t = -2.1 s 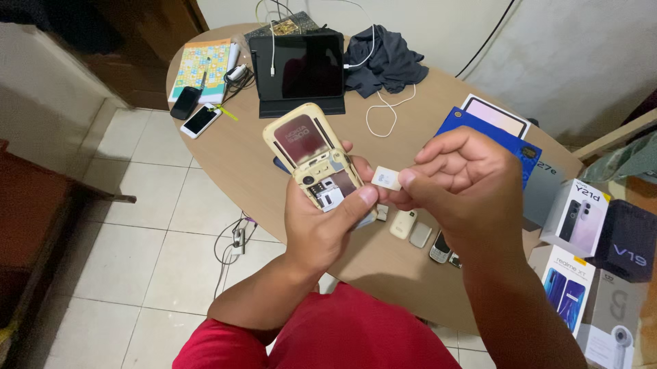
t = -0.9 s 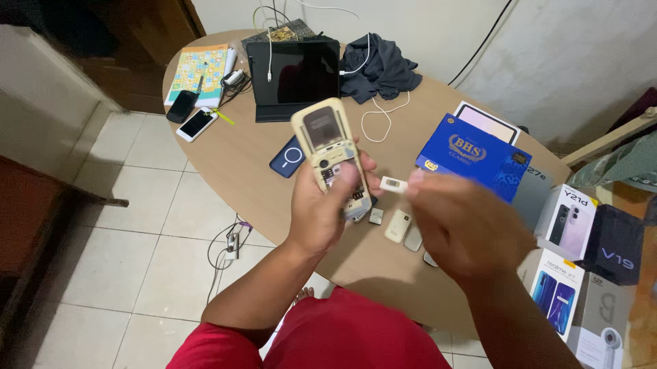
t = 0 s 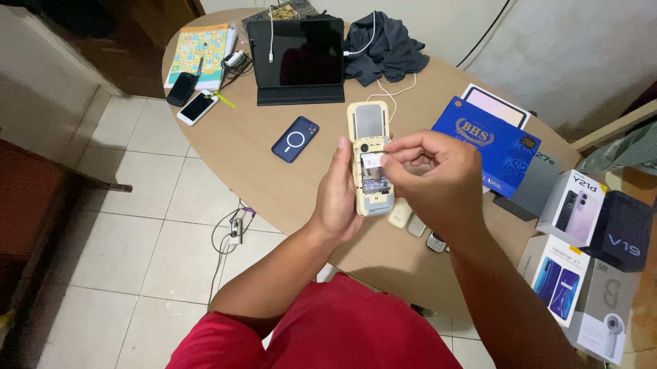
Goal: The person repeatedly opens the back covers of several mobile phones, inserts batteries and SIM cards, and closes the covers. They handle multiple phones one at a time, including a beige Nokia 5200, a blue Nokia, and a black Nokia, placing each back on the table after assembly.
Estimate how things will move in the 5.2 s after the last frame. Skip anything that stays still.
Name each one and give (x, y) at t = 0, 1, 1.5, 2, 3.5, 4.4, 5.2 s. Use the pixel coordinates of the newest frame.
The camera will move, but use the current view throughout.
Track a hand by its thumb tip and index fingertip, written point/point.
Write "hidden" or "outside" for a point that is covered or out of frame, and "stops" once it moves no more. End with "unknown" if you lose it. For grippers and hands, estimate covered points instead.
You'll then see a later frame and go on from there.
beige Nokia 5200 slider phone: (371, 158) (380, 166) (386, 173) (390, 171) (333, 220) (358, 174) (357, 142)
white SIM card: (374, 160) (377, 168) (381, 172) (384, 173) (368, 223) (385, 194) (398, 141)
left hand: (340, 141)/(388, 138) (347, 146)/(397, 146) (353, 150)/(401, 151) (356, 150)/(407, 155) (325, 219)/(336, 212) (343, 180)/(357, 165) (341, 154)/(351, 126)
right hand: (386, 160)/(388, 151) (383, 201)/(383, 180) (384, 218)/(383, 187) (390, 215)/(388, 178) (371, 227)/(374, 217) (393, 200)/(396, 193) (414, 144)/(410, 133)

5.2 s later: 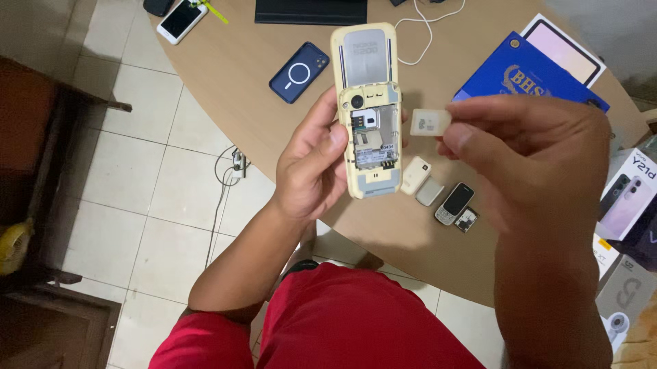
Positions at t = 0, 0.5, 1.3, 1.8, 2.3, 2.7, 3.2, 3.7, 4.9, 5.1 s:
beige Nokia 5200 slider phone: (368, 110) (371, 114) (377, 114) (383, 125) (385, 131) (388, 129) stops
white SIM card: (430, 123) (399, 118) (381, 119) (374, 133) (372, 139) (376, 136) (378, 133) (383, 135) stops
left hand: (341, 129)/(362, 82) (342, 130)/(365, 90) (346, 128)/(368, 92) (344, 136)/(372, 102) (343, 140)/(376, 107) (346, 139)/(379, 104) (348, 139)/(377, 100) (354, 141)/(381, 101) stops
right hand: (455, 130)/(452, 111) (417, 116)/(428, 98) (402, 121)/(406, 115) (409, 142)/(383, 131) (391, 179)/(384, 143) (394, 188)/(392, 134) (386, 217)/(396, 145) (392, 178)/(429, 141) (433, 168)/(398, 137) (433, 168)/(393, 136)

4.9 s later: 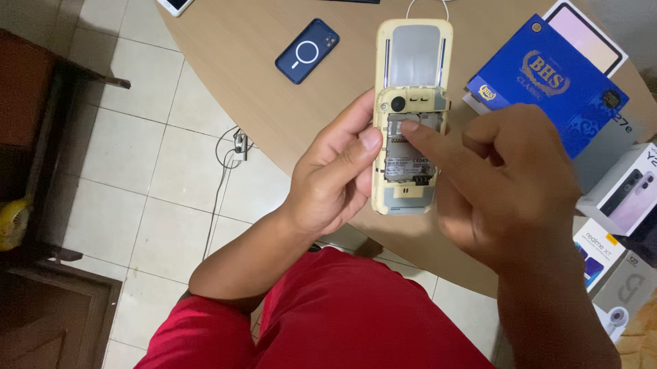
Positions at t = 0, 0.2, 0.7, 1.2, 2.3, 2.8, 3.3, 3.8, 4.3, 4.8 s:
beige Nokia 5200 slider phone: (411, 116) (406, 117) (392, 108) (477, 158) (413, 215) (411, 198) (377, 147) (387, 128) (388, 136) (388, 136)
white SIM card: (401, 126) (397, 125) (383, 115) hidden hidden hidden hidden hidden hidden hidden
blue Nokia keypad phone: hidden hidden hidden hidden (385, 121) (367, 118) (367, 118) (367, 118) (369, 114) (378, 110)
left hand: (371, 131)/(398, 89) (370, 130)/(395, 89) (358, 121)/(389, 82) (453, 149)/(460, 112) (384, 136)/(392, 120) (390, 160)/(394, 130) (374, 168)/(363, 134) (382, 153)/(383, 128) (368, 134)/(367, 114) (370, 110)/(375, 118)
right hand: (448, 159)/(415, 125) (447, 159)/(409, 125) (400, 218)/(454, 121) (514, 152)/(471, 131) (412, 220)/(417, 207) (407, 204)/(415, 188) (392, 161)/(397, 143) (401, 153)/(407, 133) (398, 156)/(414, 128) (402, 169)/(421, 149)

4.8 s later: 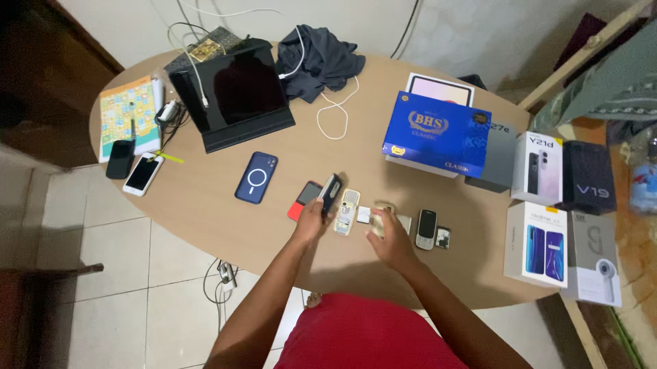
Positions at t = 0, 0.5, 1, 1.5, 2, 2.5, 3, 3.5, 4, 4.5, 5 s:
blue Nokia keypad phone: (328, 195) (353, 169) (357, 172) (381, 183) (430, 153) (459, 131) (426, 171) (409, 179) (401, 165) (387, 179) (375, 174)
blue Nokia back cover: (332, 193) (349, 181) (353, 187) (373, 204) (415, 174) (393, 223) (345, 233) (338, 230) (325, 240) hidden hidden
white SIM card: hidden hidden hidden hidden hidden (439, 176) (422, 217) (407, 224) (400, 205) (388, 220) (374, 223)
left hand: (322, 197)/(329, 201) (345, 202)/(346, 173) (349, 200)/(358, 174) (362, 213)/(358, 179) (423, 217)/(381, 163) (403, 250)/(368, 202) (315, 260)/(353, 218) (310, 249)/(345, 224) (324, 251)/(319, 235) (326, 234)/(320, 219) (368, 249)/(333, 175)
right hand: (366, 232)/(373, 211) (364, 168)/(360, 126) (359, 178)/(352, 123) (407, 175)/(376, 119) (490, 150)/(428, 91) (537, 122)/(463, 77) (495, 149)/(419, 109) (468, 157)/(398, 116) (451, 136)/(400, 98) (430, 146)/(388, 114) (403, 165)/(386, 99)

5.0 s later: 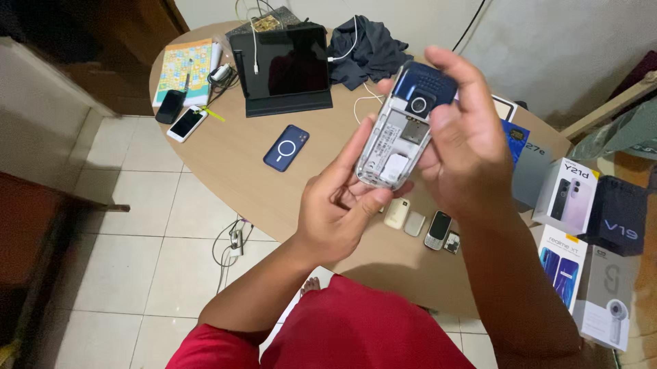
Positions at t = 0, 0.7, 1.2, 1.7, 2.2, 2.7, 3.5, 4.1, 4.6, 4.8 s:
blue Nokia keypad phone: (406, 125) (401, 123) (388, 125) (390, 126) (391, 125) (379, 133) (373, 138) stops
white SIM card: (394, 167) (389, 167) (371, 160) (381, 169) (380, 172) (377, 163) (373, 167) (373, 165) stops
left hand: (384, 190)/(367, 119) (379, 189)/(359, 125) (356, 177)/(355, 122) (370, 194)/(350, 123) (369, 194)/(351, 130) (384, 189)/(377, 148) (381, 186)/(369, 161) (369, 166)/(362, 134) stops
right hand: (434, 109)/(432, 54) (389, 160)/(441, 50) (407, 145)/(430, 59) (401, 163)/(434, 59) (410, 150)/(435, 57) (393, 144)/(406, 68) (385, 151)/(393, 88) (393, 153)/(414, 92) (390, 155)/(409, 94) (392, 155)/(412, 98)

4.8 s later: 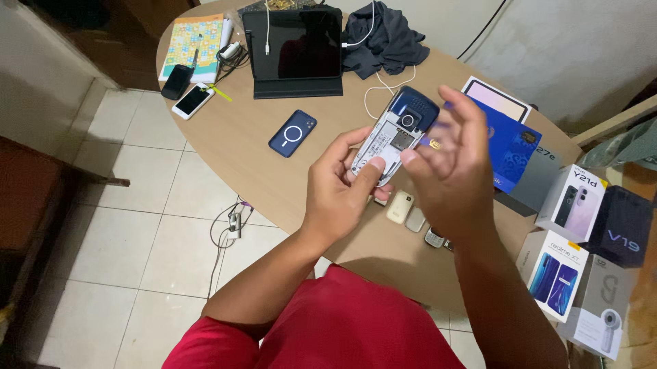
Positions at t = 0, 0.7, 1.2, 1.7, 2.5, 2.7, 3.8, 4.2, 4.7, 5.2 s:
blue Nokia keypad phone: (394, 136) (392, 141) (387, 145) (382, 138) (355, 128) (353, 142) (358, 179) (340, 221) stops
white SIM card: (388, 158) (386, 162) (398, 144) (416, 174) (424, 101) (416, 106) (387, 213) (368, 226) stops
left hand: (378, 161)/(377, 132) (370, 156)/(374, 124) (362, 156)/(373, 131) (340, 152)/(360, 125) (330, 155)/(341, 128) (326, 166)/(343, 144) (336, 196)/(336, 175) (330, 228)/(336, 222) (333, 226)/(335, 218) (349, 236)/(331, 213)
right hand: (408, 153)/(435, 95) (395, 161)/(403, 151) (411, 146)/(415, 139) (427, 190)/(423, 196) (440, 106)/(438, 104) (433, 110)/(428, 108) (391, 221)/(392, 218) (371, 228)/(372, 226) (366, 232)/(365, 221) (368, 235)/(367, 224)

